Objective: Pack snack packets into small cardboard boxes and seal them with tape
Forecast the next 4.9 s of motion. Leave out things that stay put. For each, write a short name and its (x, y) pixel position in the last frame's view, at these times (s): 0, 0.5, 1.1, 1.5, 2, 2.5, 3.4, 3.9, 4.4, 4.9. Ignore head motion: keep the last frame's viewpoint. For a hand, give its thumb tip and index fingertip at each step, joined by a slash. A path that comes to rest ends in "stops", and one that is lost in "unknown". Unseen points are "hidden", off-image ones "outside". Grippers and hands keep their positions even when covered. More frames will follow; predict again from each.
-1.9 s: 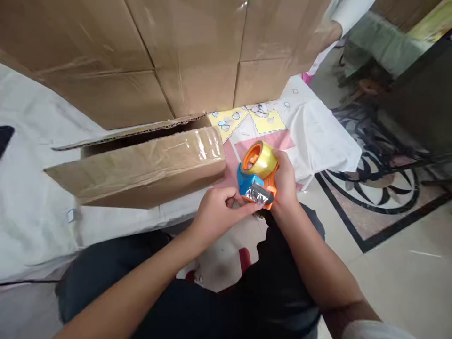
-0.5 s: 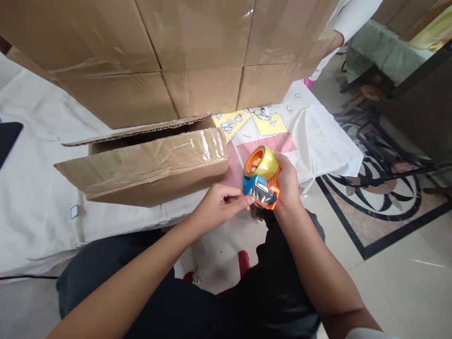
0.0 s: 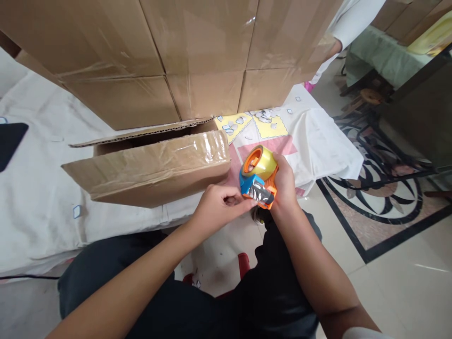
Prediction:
orange and blue tape dispenser: (258, 176) (281, 164) (272, 149) (273, 138) stops
small cardboard box: (154, 167) (154, 167) (154, 167) (154, 167) (154, 167) (171, 166) (161, 158) (164, 157) (161, 160) (165, 160)
strip of clear tape: hidden (243, 179) (251, 186) (247, 192) (178, 201) hidden (157, 135) (171, 135) (171, 142) (173, 145)
left hand: (255, 203)/(236, 212) (254, 203)/(237, 216) (261, 215)/(262, 210) (231, 222)/(230, 187) (181, 214)/(171, 183) (98, 169)/(112, 131) (150, 177)/(141, 146) (158, 180)/(170, 160) (167, 182)/(178, 169) (167, 182)/(178, 171)
right hand: (272, 150)/(262, 155) (305, 135)/(292, 139) (291, 135)/(288, 140) (272, 192)/(261, 194) (186, 206)/(187, 215) unknown

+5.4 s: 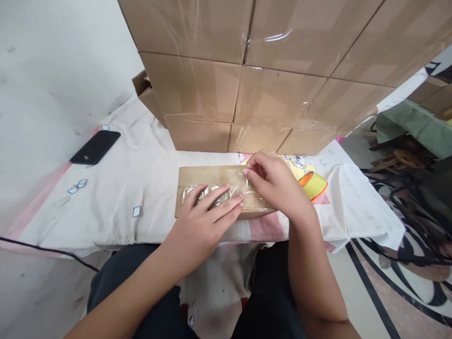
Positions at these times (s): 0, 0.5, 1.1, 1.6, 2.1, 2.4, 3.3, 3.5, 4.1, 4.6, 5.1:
small cardboard box: (222, 190) (226, 190) (223, 190) (222, 194) (223, 201) (225, 200) (237, 195) (237, 194) (229, 197) stops
small white label sticker: hidden hidden hidden hidden (311, 165) (329, 157) (286, 218) (284, 217) (275, 231) hidden hidden
left hand: (223, 213)/(243, 210) (223, 216)/(245, 208) (239, 217)/(249, 211) (235, 221)/(250, 218) (238, 221)/(255, 218) (240, 222)/(259, 220) (235, 223)/(250, 219) (234, 222)/(250, 219) (257, 231)/(271, 223) (257, 230)/(266, 225) (253, 230)/(264, 224)
right hand: (248, 170)/(250, 176) (244, 168)/(259, 159) (232, 178)/(244, 172) (327, 158)/(322, 163) (311, 166)/(309, 168) (330, 159)/(329, 162) (270, 215)/(268, 217) (269, 213)/(268, 210) (258, 225)/(260, 208) (256, 229)/(265, 213) (259, 227)/(266, 213)

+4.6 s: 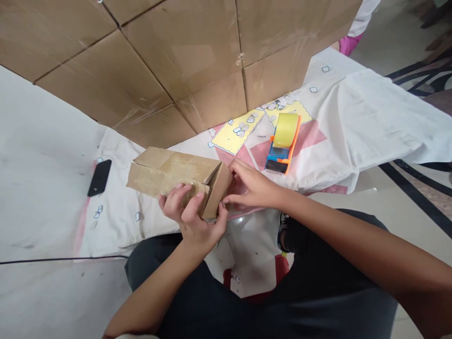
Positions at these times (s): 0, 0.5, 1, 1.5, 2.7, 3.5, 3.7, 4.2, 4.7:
small cardboard box: (181, 181) (180, 181) (180, 179) (181, 177) (311, 61) (391, 68) (371, 47) (362, 41) (362, 41)
right hand: (223, 200)/(229, 181) (224, 197)/(229, 181) (221, 194)/(232, 180) (217, 194)/(231, 178) (417, 154)/(439, 111) (420, 113)/outside (389, 120)/(428, 97) (393, 112)/(378, 120) (175, 181)/(183, 186)

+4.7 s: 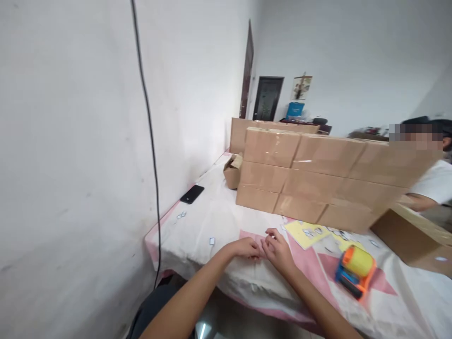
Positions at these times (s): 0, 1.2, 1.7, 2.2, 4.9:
small cardboard box: (232, 171) (255, 219) (284, 218) (289, 221) (282, 234)
white snack packets: hidden (230, 174) (227, 173) (225, 173) (278, 227)
left hand: (266, 254)/(260, 254) (229, 237)/(234, 237) unknown
right hand: (264, 239)/(265, 245) (267, 230)/(270, 232) (312, 242)/(304, 234) (311, 243)/(304, 231) (295, 230)/(286, 220)

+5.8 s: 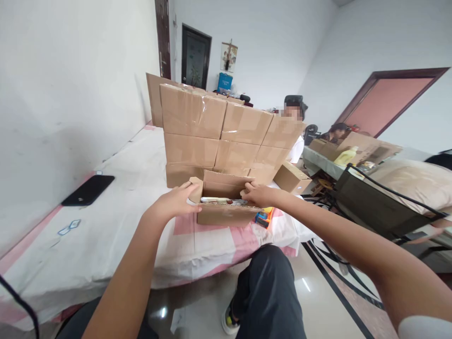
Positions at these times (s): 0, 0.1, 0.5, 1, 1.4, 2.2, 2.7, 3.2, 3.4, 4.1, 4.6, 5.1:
orange and blue tape dispenser: (264, 218) (264, 218) (264, 218) (264, 218) (264, 218) (260, 213) (258, 212) (271, 206) (278, 209) (276, 237) (283, 222) (294, 211)
left hand: (201, 208)/(200, 186) (201, 206)/(201, 184) (215, 207)/(213, 183) (212, 193)/(215, 185) (222, 211)/(221, 195) (223, 207)/(236, 197) (235, 209)/(239, 198) (242, 211)/(243, 200) (263, 223)/(258, 204) (283, 230)/(275, 207) (290, 232)/(286, 243) (301, 249)/(293, 255)
right hand: (252, 202)/(247, 203) (253, 201)/(247, 202) (246, 200)/(240, 199) (250, 189)/(244, 181) (254, 192)/(249, 187) (260, 205)/(262, 204) (262, 205)/(260, 207) (279, 203)/(274, 201) (289, 206)/(282, 205) (302, 224)/(282, 231) (304, 222)/(292, 231) (318, 203)/(299, 210)

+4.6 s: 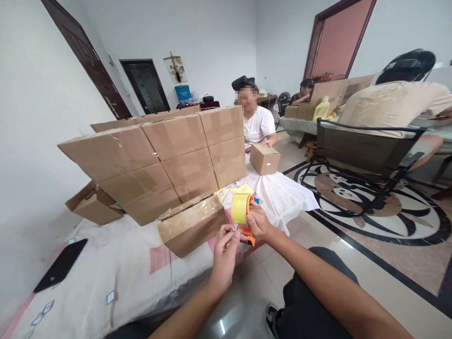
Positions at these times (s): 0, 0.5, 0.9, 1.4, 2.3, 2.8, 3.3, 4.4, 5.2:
orange and blue tape dispenser: (243, 217) (253, 200) (256, 200) (239, 233) (225, 243) (233, 248) (258, 212) (234, 198) (234, 198)
strip of clear tape: hidden (252, 234) (251, 236) hidden hidden hidden (236, 246) (221, 234) (209, 240)
left hand: (240, 230)/(246, 240) (252, 243)/(257, 249) (251, 255)/(257, 260) (242, 274)/(246, 273) (228, 263)/(232, 264) (232, 272)/(234, 279) (230, 257)/(236, 260) (217, 246)/(224, 258) (210, 243)/(216, 247)
right hand: (248, 213)/(250, 225) (264, 185)/(255, 197) (266, 183)/(258, 195) (242, 200)/(241, 226) (224, 216)/(228, 237) (229, 219)/(235, 246) (261, 189)/(258, 205) (222, 231)/(223, 228) (204, 230)/(203, 233)

